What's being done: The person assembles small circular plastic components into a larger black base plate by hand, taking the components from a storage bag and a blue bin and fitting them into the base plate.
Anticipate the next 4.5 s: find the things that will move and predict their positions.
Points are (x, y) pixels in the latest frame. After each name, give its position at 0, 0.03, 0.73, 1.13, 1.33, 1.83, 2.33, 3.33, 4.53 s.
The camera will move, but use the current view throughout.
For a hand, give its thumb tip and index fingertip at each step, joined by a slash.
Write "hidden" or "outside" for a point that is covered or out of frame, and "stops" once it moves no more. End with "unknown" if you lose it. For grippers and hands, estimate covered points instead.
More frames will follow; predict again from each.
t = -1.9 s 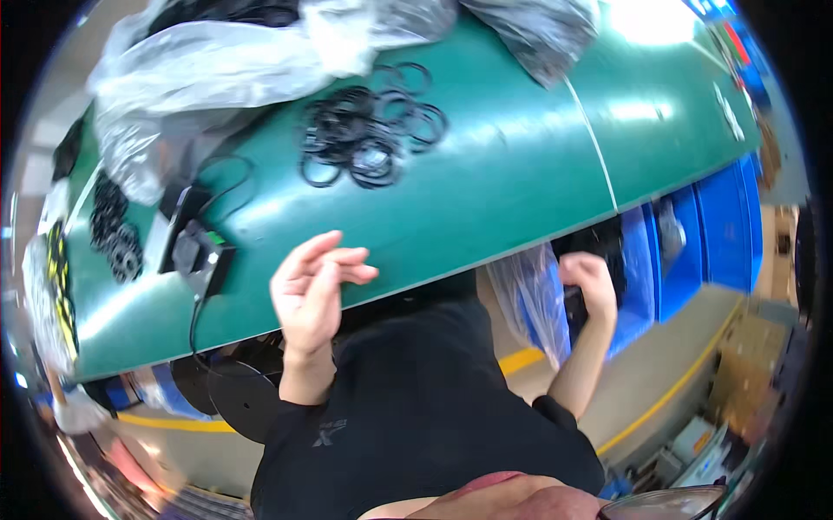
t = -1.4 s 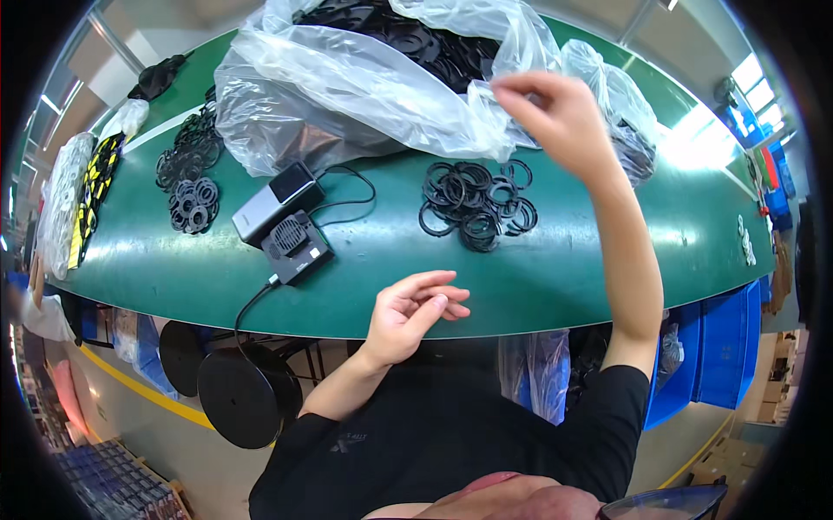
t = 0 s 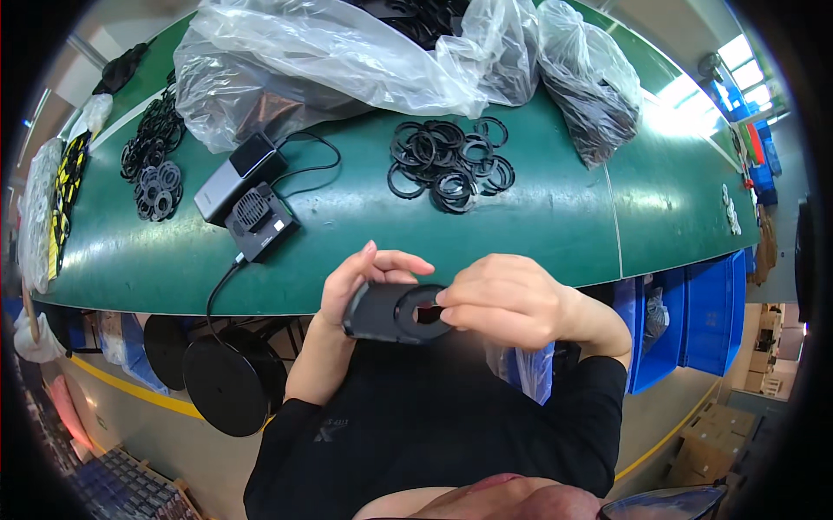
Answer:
black plastic base plate: (394, 313) (397, 321) (418, 273) (418, 277) (426, 273) (429, 271) (439, 257) (437, 266) (439, 274)
small flat black washer disc: hidden hidden hidden hidden hidden (603, 73) (435, 232) (436, 245) (436, 255)
left hand: (361, 233)/(426, 263) (363, 234)/(428, 269) (403, 262)/(405, 242) (404, 265)/(405, 241) (404, 260)/(415, 240) (400, 253)/(416, 239) (415, 243)/(429, 217) (421, 258)/(427, 228) (421, 261)/(431, 238)
right hand: (462, 317)/(452, 307) (464, 322)/(455, 312) (603, 66)/(604, 58) (558, 65)/(565, 58) (570, 64)/(575, 59) (619, 70)/(614, 67) (451, 231)/(453, 214) (453, 246)/(449, 227) (496, 169)/(489, 166)

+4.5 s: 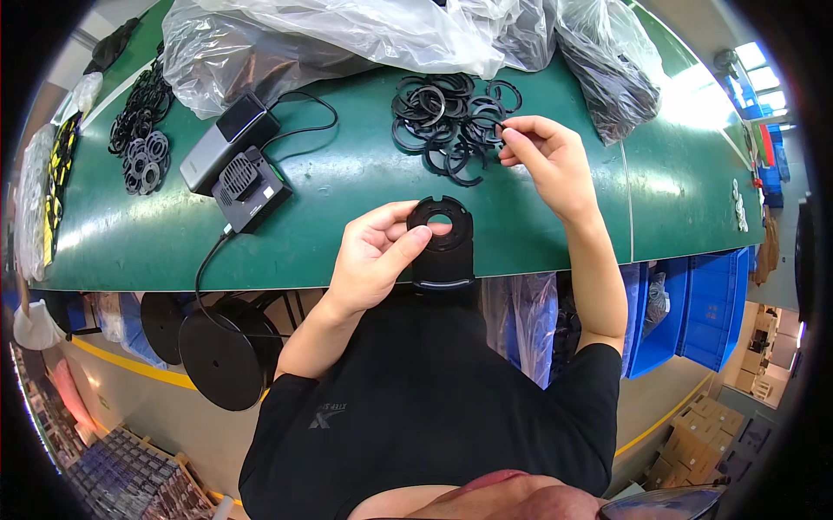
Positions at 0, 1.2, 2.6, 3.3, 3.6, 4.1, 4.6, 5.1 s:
black C-shaped retaining ring: (492, 136) (493, 210) (443, 215) (454, 220) (453, 223) (453, 217) (450, 217) (452, 226)
left hand: (424, 230)/(435, 204) (412, 218)/(430, 194) (426, 226)/(442, 202) (440, 232)/(446, 212) (437, 234)/(444, 219) (428, 223)/(439, 205) (437, 239)/(442, 207) (440, 248)/(446, 214)
right hand: (508, 133)/(500, 129) (496, 229)/(505, 183) (453, 246)/(453, 200) (451, 218)/(450, 202) (451, 225)/(448, 211) (461, 215)/(465, 178) (459, 246)/(474, 194) (465, 247)/(479, 229)

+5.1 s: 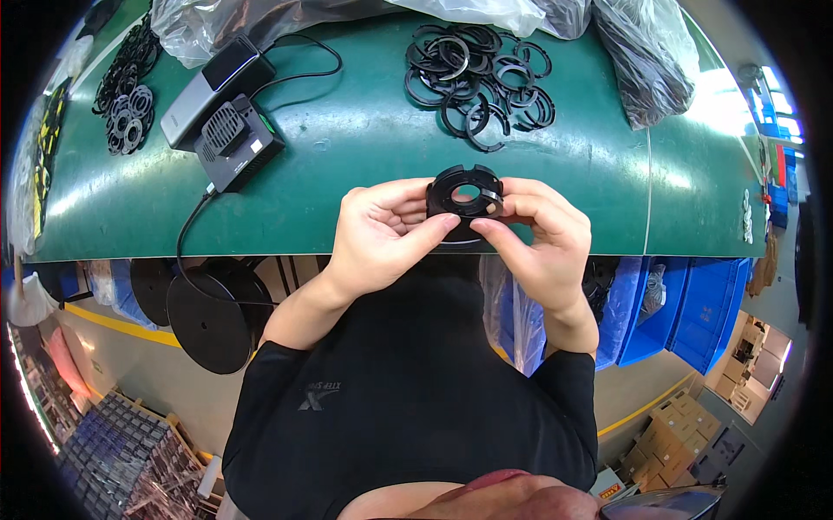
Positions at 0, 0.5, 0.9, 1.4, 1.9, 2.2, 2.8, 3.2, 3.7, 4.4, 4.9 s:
black plastic base plate: (463, 209) (460, 203) (463, 208) (454, 232) (452, 241) (448, 247) (444, 248) (469, 231) (466, 215) (469, 221) (470, 239)
small flat black washer disc: (465, 194) (461, 187) (463, 190) hidden hidden hidden hidden (463, 214) (463, 211) (464, 207) (463, 218)
black C-shaped retaining ring: (466, 195) (461, 188) (463, 190) (455, 205) (452, 209) (445, 213) (441, 212) (463, 211) stops
left hand: (449, 218)/(459, 180) (448, 214)/(453, 175) (449, 218)/(456, 177) (455, 211)/(462, 194) (449, 217)/(453, 195) (442, 217)/(449, 201) (439, 220)/(447, 203) (453, 220)/(462, 188) (455, 221)/(461, 187) (445, 223)/(458, 193) (447, 220)/(461, 185)
right hand: (478, 219)/(496, 201) (473, 209)/(491, 193) (489, 199)/(487, 166) (470, 220)/(472, 197) (468, 215)/(467, 205) (461, 218)/(464, 209) (455, 217)/(456, 211) (487, 198)/(481, 188) (483, 193)/(496, 170) (493, 209)/(505, 168) (486, 214)/(481, 200)

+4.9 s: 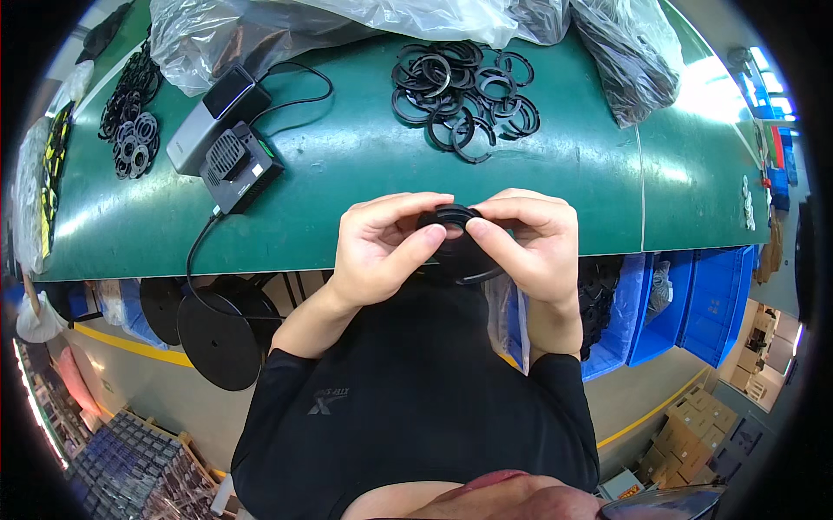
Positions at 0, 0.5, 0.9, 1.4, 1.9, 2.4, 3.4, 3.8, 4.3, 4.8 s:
black plastic base plate: (461, 248) (457, 247) (461, 254) (452, 257) (451, 251) (446, 247) (447, 255) (455, 247) (456, 214) (439, 191)
small flat black washer disc: (453, 229) hidden hidden hidden hidden hidden hidden hidden (450, 198) hidden
black C-shaped retaining ring: (453, 224) (457, 220) (457, 226) (449, 226) (452, 228) (446, 225) (447, 230) (450, 222) (450, 198) hidden
left hand: (437, 232)/(449, 197) (444, 223)/(452, 207) (448, 226)/(455, 214) (440, 223)/(451, 209) (440, 230)/(447, 212) (436, 228)/(443, 214) (437, 231)/(439, 224) (442, 230)/(449, 210) (435, 225)/(436, 176) (426, 202)/(432, 167)
right hand: (474, 224)/(469, 210) (468, 223)/(466, 210) (468, 229)/(463, 217) (462, 226)/(456, 219) (464, 230)/(464, 219) (455, 227)/(457, 218) (456, 232)/(459, 224) (463, 221)/(459, 214) (474, 185)/(466, 174) (453, 181)/(464, 152)

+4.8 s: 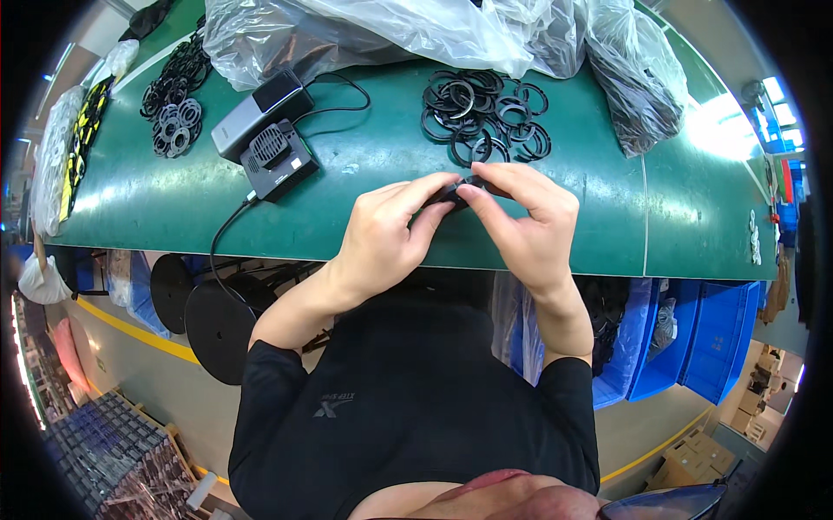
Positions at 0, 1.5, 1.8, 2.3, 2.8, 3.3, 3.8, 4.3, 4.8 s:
black plastic base plate: (457, 196) (476, 226) (488, 202) (497, 164) (482, 178) (484, 192) (481, 191) (479, 196) (481, 201)
small flat black washer disc: hidden (467, 208) (476, 181) (485, 147) (478, 162) (470, 178) (470, 181) stops
black C-shaped retaining ring: hidden (467, 206) (479, 177) (486, 144) (475, 158) (473, 173) (476, 173) (472, 176) (469, 184)
left hand: (445, 207)/(453, 176) (458, 217)/(467, 183) (474, 160)/(476, 150) (480, 129)/(487, 124) (463, 153)/(471, 142) (460, 163)/(474, 156) (464, 173)/(473, 159) (462, 170)/(469, 162) (463, 163)/(475, 164)
right hand: (470, 188)/(481, 162) (489, 205)/(484, 190) (496, 167)/(493, 157) (501, 129)/(494, 125) (487, 156)/(483, 145) (485, 167)/(482, 160) (483, 173)/(481, 165) (481, 171)/(478, 166) (479, 165)/(471, 168)

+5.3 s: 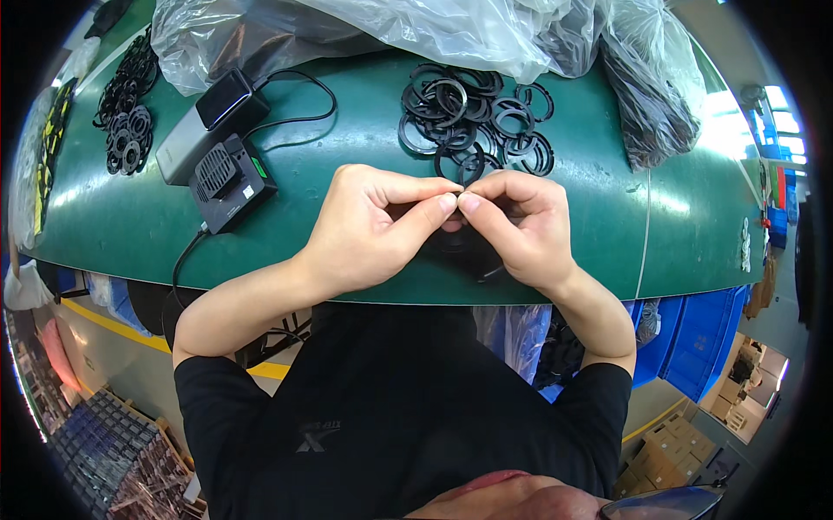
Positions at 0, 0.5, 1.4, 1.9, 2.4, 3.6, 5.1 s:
black plastic base plate: (467, 242) (474, 234) (481, 198) (471, 191) (474, 193) (552, 357) hidden
small flat black washer disc: (454, 224) (460, 215) (470, 175) (468, 164) (471, 165) (553, 342) hidden
black C-shaped retaining ring: (454, 220) (460, 213) (470, 175) (468, 164) (471, 165) (553, 342) hidden
left hand: (448, 199)/(462, 196) (455, 187)/(472, 182) (466, 202)/(481, 186) (458, 195)/(471, 167) (459, 192)/(472, 170) (426, 167)/(452, 172) (457, 215)/(472, 185)
right hand: (464, 200)/(456, 200) (474, 183)/(461, 188) (507, 158)/(500, 128) (471, 181)/(458, 158) (468, 184)/(454, 169) (569, 334)/(559, 328) (633, 115)/(638, 94)

